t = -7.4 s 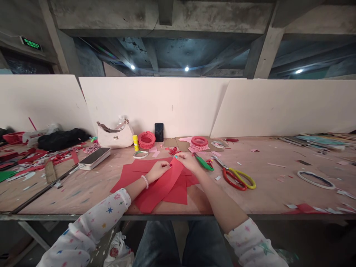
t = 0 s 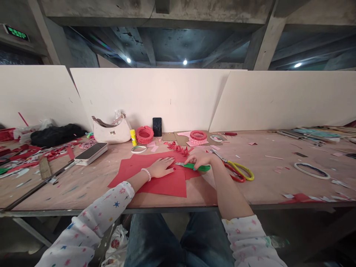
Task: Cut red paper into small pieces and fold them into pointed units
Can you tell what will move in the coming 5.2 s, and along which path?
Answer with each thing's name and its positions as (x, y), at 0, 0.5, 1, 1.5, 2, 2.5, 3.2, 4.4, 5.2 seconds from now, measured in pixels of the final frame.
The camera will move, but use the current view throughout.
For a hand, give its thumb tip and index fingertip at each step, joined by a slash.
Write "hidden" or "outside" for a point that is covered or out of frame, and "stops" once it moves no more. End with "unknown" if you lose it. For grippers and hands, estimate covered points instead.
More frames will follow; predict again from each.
green craft knife: hidden hidden (192, 165) (191, 164) (190, 163) (188, 163) (185, 161) (188, 167) (186, 163)

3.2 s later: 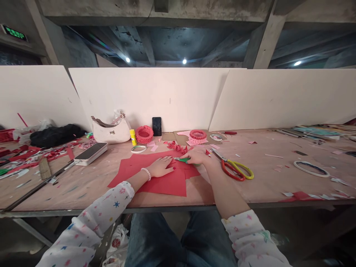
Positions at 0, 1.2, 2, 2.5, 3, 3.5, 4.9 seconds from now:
long red paper strip: (166, 171) (166, 171) (166, 171) (166, 171) (164, 163) hidden hidden
green craft knife: (185, 160) (188, 166) (186, 162) (187, 162) (187, 161) (184, 160) (178, 157)
left hand: (174, 168)/(174, 158) (172, 167)/(173, 158) (172, 169)/(173, 158) (171, 167)/(171, 157) (166, 152)/(164, 160) (167, 152)/(170, 154) (167, 153)/(168, 155)
right hand: (190, 162)/(180, 159) (186, 167)/(176, 163) (186, 164)/(177, 161) (186, 162)/(179, 160) (180, 158)/(175, 153) (178, 154)/(171, 150) (174, 159)/(168, 153)

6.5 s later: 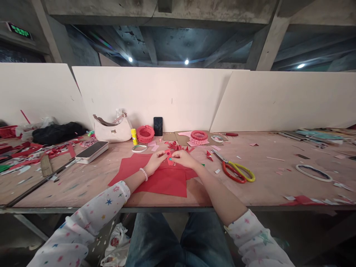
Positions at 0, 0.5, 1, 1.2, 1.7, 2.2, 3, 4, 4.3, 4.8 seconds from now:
left hand: (169, 154)/(169, 156) (172, 157)/(172, 159) (171, 155)/(172, 158) (170, 156)/(172, 159) (170, 156)/(171, 160) (171, 156)/(170, 160) (170, 156)/(169, 161) (171, 156)/(169, 161) (171, 156)/(171, 161) (172, 159)/(171, 164)
right hand: (171, 159)/(174, 164) (173, 155)/(172, 155) (173, 155)/(173, 158) stops

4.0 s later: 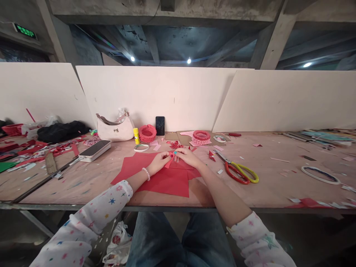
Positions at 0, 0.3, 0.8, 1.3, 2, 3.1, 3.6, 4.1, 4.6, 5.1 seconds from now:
small red paper piece: (170, 161) (170, 161) (171, 158) (172, 157) (171, 163) (175, 160) (177, 157) (171, 152) (171, 157) (170, 158)
left hand: (173, 156)/(171, 160) (173, 156)/(173, 160) (174, 159)/(173, 163) (174, 159)/(171, 164) (173, 155)/(174, 159) (175, 157)/(172, 161) (174, 158)/(171, 162) (168, 152)/(167, 155) (172, 154)/(177, 152) (171, 153)/(177, 159)
right hand: (176, 154)/(175, 158) (176, 156)/(175, 158) (177, 156)/(176, 158) (177, 153)/(177, 158) (176, 157)/(175, 158) (178, 155)/(176, 156) (180, 150)/(181, 153) (179, 153)/(175, 150) (172, 160)/(177, 165) (175, 157)/(175, 161)

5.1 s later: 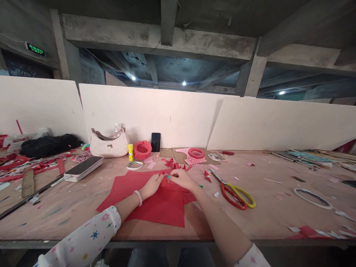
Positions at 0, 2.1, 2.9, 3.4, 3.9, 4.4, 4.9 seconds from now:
right hand: (171, 178)/(171, 181) (175, 176)/(171, 176) (174, 178)/(172, 179) (175, 177)/(175, 179) (175, 178)/(173, 181) (171, 179)/(168, 179) (173, 175)/(171, 174)

